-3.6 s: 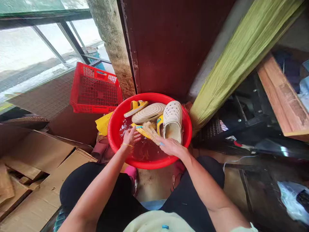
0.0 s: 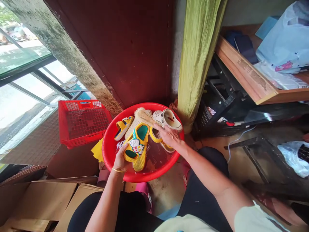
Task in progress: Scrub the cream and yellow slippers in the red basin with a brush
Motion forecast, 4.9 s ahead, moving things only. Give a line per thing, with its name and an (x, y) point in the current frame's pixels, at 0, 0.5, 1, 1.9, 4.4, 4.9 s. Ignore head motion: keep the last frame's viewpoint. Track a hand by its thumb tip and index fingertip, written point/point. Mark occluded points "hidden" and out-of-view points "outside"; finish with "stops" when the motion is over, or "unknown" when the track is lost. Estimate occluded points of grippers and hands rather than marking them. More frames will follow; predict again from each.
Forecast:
wooden scrub brush: (148, 119) (125, 134) (162, 107) (132, 142) (149, 120) (159, 113)
yellow slipper: (137, 141) (137, 153) (140, 152) hidden (134, 135) (139, 129)
left hand: (129, 143)/(135, 139) (125, 140)/(136, 139) (146, 152)/(134, 145) unknown
right hand: (161, 134)/(154, 125) (145, 150)/(143, 132) (166, 124)/(166, 115) (152, 147)/(145, 137) (152, 139)/(155, 124) unknown

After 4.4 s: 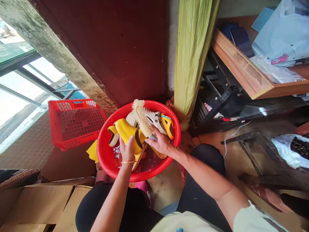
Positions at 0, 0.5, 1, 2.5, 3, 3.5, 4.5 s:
wooden scrub brush: (143, 119) (154, 111) (165, 103) (149, 114) (150, 115) (148, 117) (140, 122)
yellow slipper: (128, 135) (133, 129) (152, 117) (145, 140) stops
left hand: (132, 137)/(125, 130) (141, 138)/(120, 128) (155, 133)/(146, 115) (133, 135)/(129, 133) (139, 133)/(129, 130) (127, 131)/(123, 129) (126, 152)/(116, 143)

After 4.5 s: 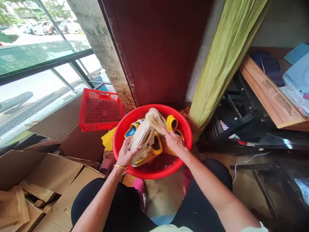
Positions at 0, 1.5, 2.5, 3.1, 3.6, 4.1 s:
wooden scrub brush: (157, 122) (141, 143) (154, 132) (167, 125) (160, 128) (145, 137)
cream clog slipper: (141, 140) hidden (139, 143) (146, 146) (143, 146) hidden
right hand: (167, 138)/(161, 129) (154, 155)/(147, 147) (165, 145)/(159, 136) (171, 139)/(167, 130) (167, 145)/(162, 134) (162, 148)/(154, 139)

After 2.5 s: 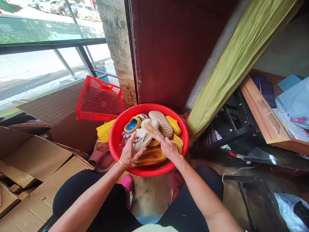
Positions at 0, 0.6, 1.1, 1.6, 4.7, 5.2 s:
wooden scrub brush: (153, 131) (167, 127) (160, 129) (145, 135) (166, 144) (165, 145)
cream clog slipper: (144, 137) (147, 142) (145, 142) hidden (143, 144) (146, 142)
left hand: (145, 149)/(135, 132) (146, 146)/(144, 145) (147, 132)/(149, 131) unknown
right hand: (163, 146)/(157, 136) (169, 141)/(166, 131) (164, 146)/(161, 135) (160, 148)/(153, 138) (172, 158)/(166, 150) (171, 160)/(166, 154)

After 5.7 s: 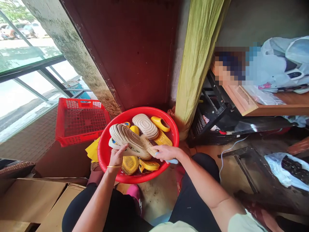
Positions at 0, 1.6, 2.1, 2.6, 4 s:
wooden scrub brush: (150, 148) (150, 148) (131, 147) (137, 147) (161, 115)
cream clog slipper: (129, 141) (122, 144) hidden hidden (134, 122)
left hand: (128, 144)/(128, 144) (127, 147)/(121, 142) unknown
right hand: (158, 158)/(150, 151) (158, 155)/(154, 152) (148, 159)/(139, 151) (150, 154)/(141, 146) (167, 128)/(163, 119)

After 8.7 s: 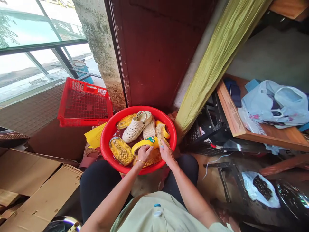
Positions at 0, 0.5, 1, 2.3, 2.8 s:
wooden scrub brush: (161, 135) (148, 137) (159, 141) (148, 143) (156, 141)
yellow slipper with teal charm: (145, 145) (140, 147) (138, 146) hidden hidden
left hand: (153, 148)/(149, 155) (147, 155)/(146, 159) (143, 149)/(142, 153) unknown
right hand: (160, 148)/(160, 140) (153, 151)/(150, 143) (164, 152)/(161, 143) (153, 154)/(149, 146) (161, 154)/(158, 145)

